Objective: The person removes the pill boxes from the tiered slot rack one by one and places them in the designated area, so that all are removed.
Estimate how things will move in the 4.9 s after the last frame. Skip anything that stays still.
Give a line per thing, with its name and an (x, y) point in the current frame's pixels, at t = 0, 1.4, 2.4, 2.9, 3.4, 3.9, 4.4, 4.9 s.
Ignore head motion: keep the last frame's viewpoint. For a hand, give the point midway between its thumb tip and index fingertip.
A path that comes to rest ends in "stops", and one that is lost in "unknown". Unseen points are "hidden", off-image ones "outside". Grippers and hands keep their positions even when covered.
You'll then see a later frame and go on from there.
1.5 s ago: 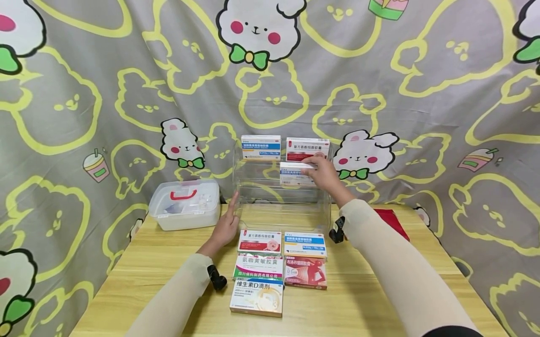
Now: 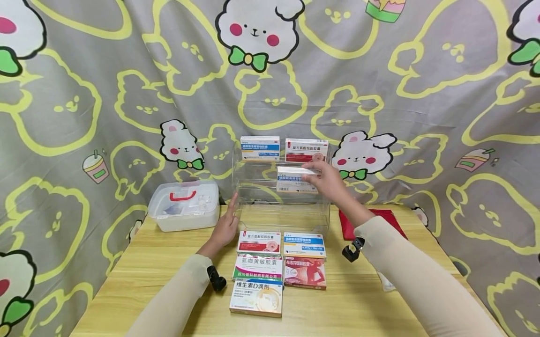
blue and white pill box: (298, 180) (308, 261) (312, 291) (311, 292) (311, 299) (310, 306) stops
right hand: (303, 173) (312, 254) (310, 282) (310, 282) (308, 290) (306, 296) stops

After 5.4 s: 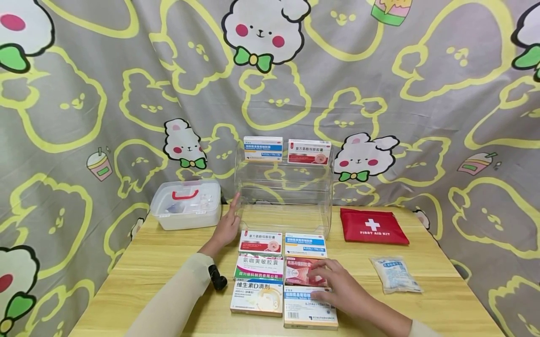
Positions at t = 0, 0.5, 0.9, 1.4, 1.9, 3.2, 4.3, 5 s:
blue and white pill box: (263, 149) (263, 149) (263, 149) (263, 149) (263, 149) (264, 149) (266, 141) (266, 137)
right hand: (307, 288) (305, 245) (297, 204) (283, 160) (281, 137) (278, 141) (284, 136) (285, 131)

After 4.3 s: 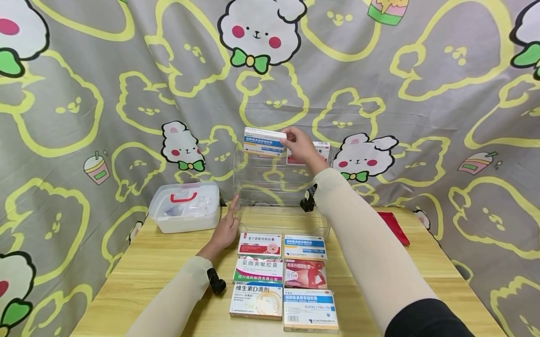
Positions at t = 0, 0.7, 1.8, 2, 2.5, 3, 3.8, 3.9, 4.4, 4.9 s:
blue and white pill box: (264, 142) (264, 138) (268, 155) (271, 163) (279, 186) (283, 215) (270, 278) (269, 285) (256, 320) (252, 326)
right hand: (282, 137) (283, 133) (287, 150) (291, 158) (300, 181) (302, 211) (289, 266) (287, 272) (276, 307) (267, 321)

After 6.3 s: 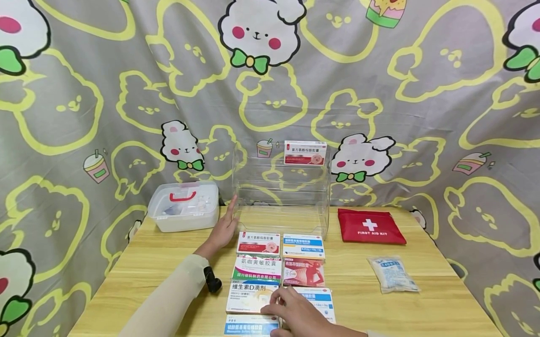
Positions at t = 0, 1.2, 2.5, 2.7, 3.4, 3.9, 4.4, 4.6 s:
right hand: (262, 328) (265, 314) (290, 204) (295, 187) (321, 142) stops

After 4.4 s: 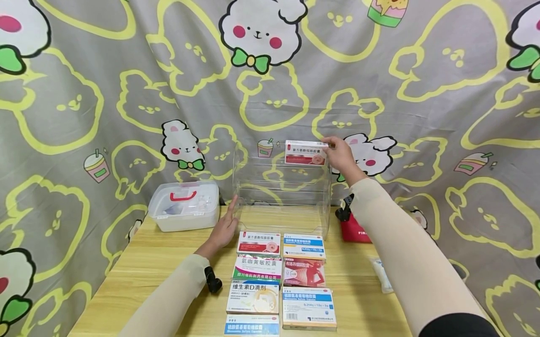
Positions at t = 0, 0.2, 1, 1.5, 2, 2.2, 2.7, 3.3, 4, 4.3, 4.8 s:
red and white pill box: (306, 153) (306, 152) (308, 139) (310, 142) (307, 165) (306, 173) (306, 191) (309, 228) (321, 307) (320, 325) (317, 329)
right hand: (324, 143) (325, 143) (328, 131) (331, 134) (328, 157) (327, 166) (329, 184) (333, 220) (340, 289) (341, 313) (333, 323)

